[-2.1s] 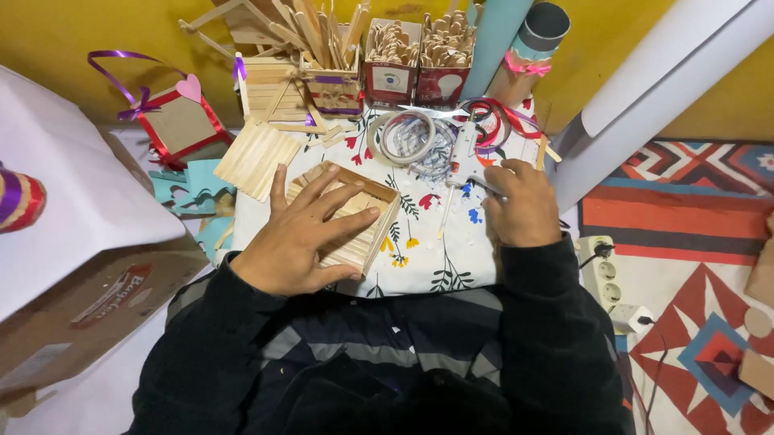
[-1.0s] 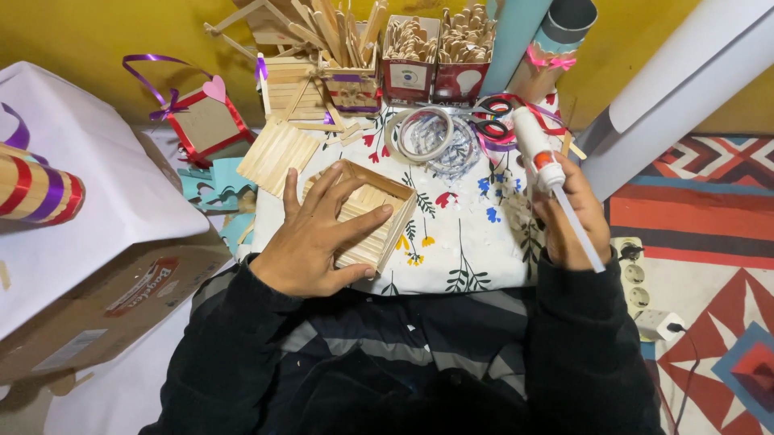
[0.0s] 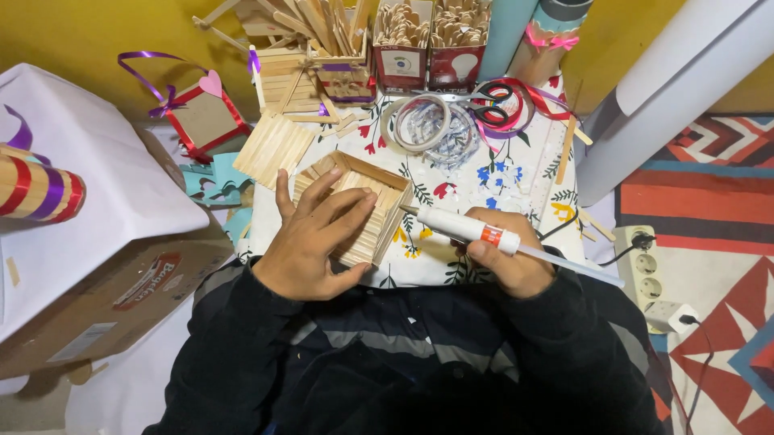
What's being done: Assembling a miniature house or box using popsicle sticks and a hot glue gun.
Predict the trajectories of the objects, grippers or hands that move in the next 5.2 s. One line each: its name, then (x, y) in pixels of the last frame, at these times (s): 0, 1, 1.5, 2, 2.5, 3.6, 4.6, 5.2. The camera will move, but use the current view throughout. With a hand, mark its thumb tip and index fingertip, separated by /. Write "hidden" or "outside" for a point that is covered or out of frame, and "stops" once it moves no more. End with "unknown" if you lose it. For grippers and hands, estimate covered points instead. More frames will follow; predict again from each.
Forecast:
white hot glue gun: (469, 230) (460, 242) stops
left hand: (367, 266)/(377, 202) (382, 262)/(382, 203) (379, 260)/(384, 207) (378, 260)/(384, 206) (381, 270)/(384, 206) (351, 267)/(387, 203) stops
right hand: (466, 242)/(456, 247) (436, 254)/(452, 256) (434, 256)/(452, 257) (432, 254)/(451, 258) (433, 254)/(455, 262) (430, 255)/(460, 261) (429, 256)/(456, 263) (433, 253)/(462, 262)

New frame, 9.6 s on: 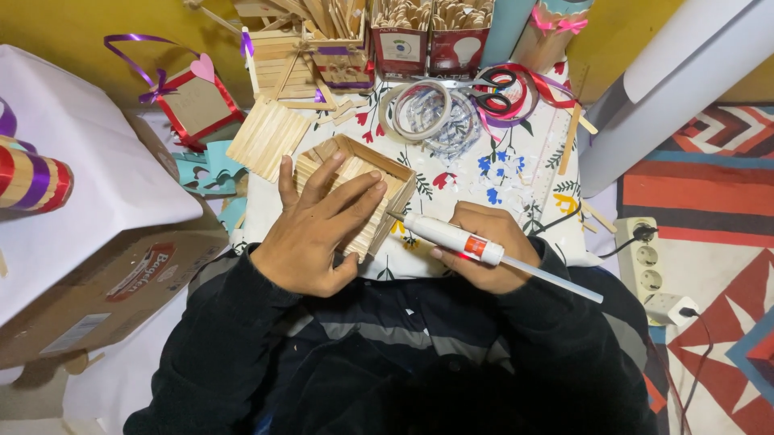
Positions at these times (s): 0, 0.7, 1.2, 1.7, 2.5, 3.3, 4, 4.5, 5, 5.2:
white hot glue gun: (456, 239) (445, 247) (448, 244) (448, 245) (442, 254) (444, 258) (437, 276) (427, 279) stops
left hand: (351, 256)/(385, 187) (351, 256)/(385, 187) (349, 257)/(385, 188) (351, 258)/(385, 187) (356, 255)/(384, 185) (372, 287)/(372, 181) (368, 262)/(381, 188) stops
right hand: (428, 248)/(451, 251) (424, 260)/(448, 260) (426, 254)/(449, 258) (425, 256)/(447, 256) (424, 269)/(442, 259) (431, 276)/(442, 262) (425, 288)/(431, 264) (420, 288)/(427, 266) (418, 286)/(428, 267) (416, 282)/(430, 265)

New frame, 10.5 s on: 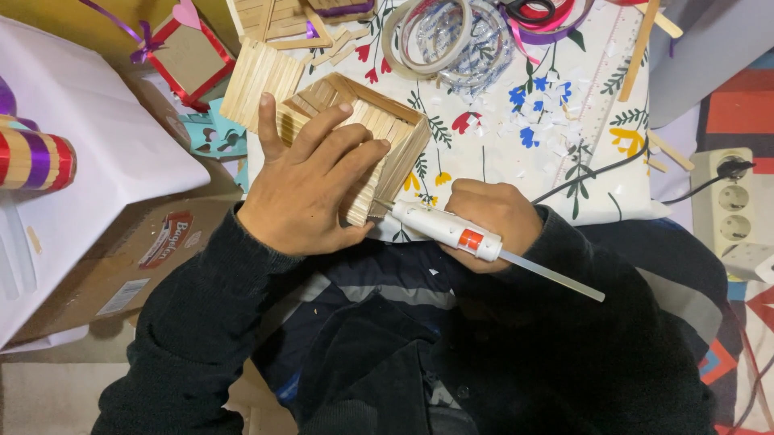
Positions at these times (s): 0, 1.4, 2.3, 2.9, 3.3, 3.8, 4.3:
white hot glue gun: (449, 231) (447, 242) (449, 240) (451, 241) (450, 239) (478, 216) (521, 48)
left hand: (373, 227)/(380, 148) (377, 236)/(372, 162) (375, 236)/(372, 141) (382, 237)/(382, 144) (384, 236)/(385, 147) (379, 247)/(357, 181) (374, 232)/(362, 183)
right hand: (433, 238)/(454, 227) (433, 249)/(427, 224) (438, 248)/(450, 231) (437, 249)/(452, 232) (439, 248)/(453, 230) (455, 223)/(460, 205) (553, 85)/(554, 12)

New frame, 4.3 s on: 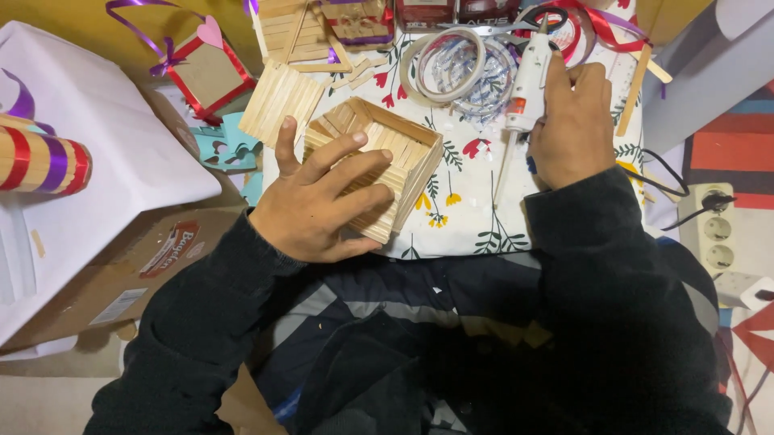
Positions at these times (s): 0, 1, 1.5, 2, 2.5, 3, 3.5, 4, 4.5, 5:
white hot glue gun: (530, 85) (526, 101) stops
left hand: (389, 246)/(381, 198) (384, 240)/(391, 186) (379, 236)/(389, 185) (373, 229)/(393, 179) (371, 229)/(387, 181) (371, 227)/(386, 180) (369, 223)/(386, 180) (375, 222)/(379, 187) (376, 222)/(380, 190) (386, 245)/(375, 187)
right hand: (556, 118)/(558, 54) (423, 165)/(412, 160) (419, 170)/(408, 168) (420, 170)/(409, 167) (395, 242)/(403, 155) (374, 222)/(405, 152) (374, 222)/(402, 153) (373, 223)/(404, 151) (372, 225)/(404, 152) (376, 215)/(405, 151)

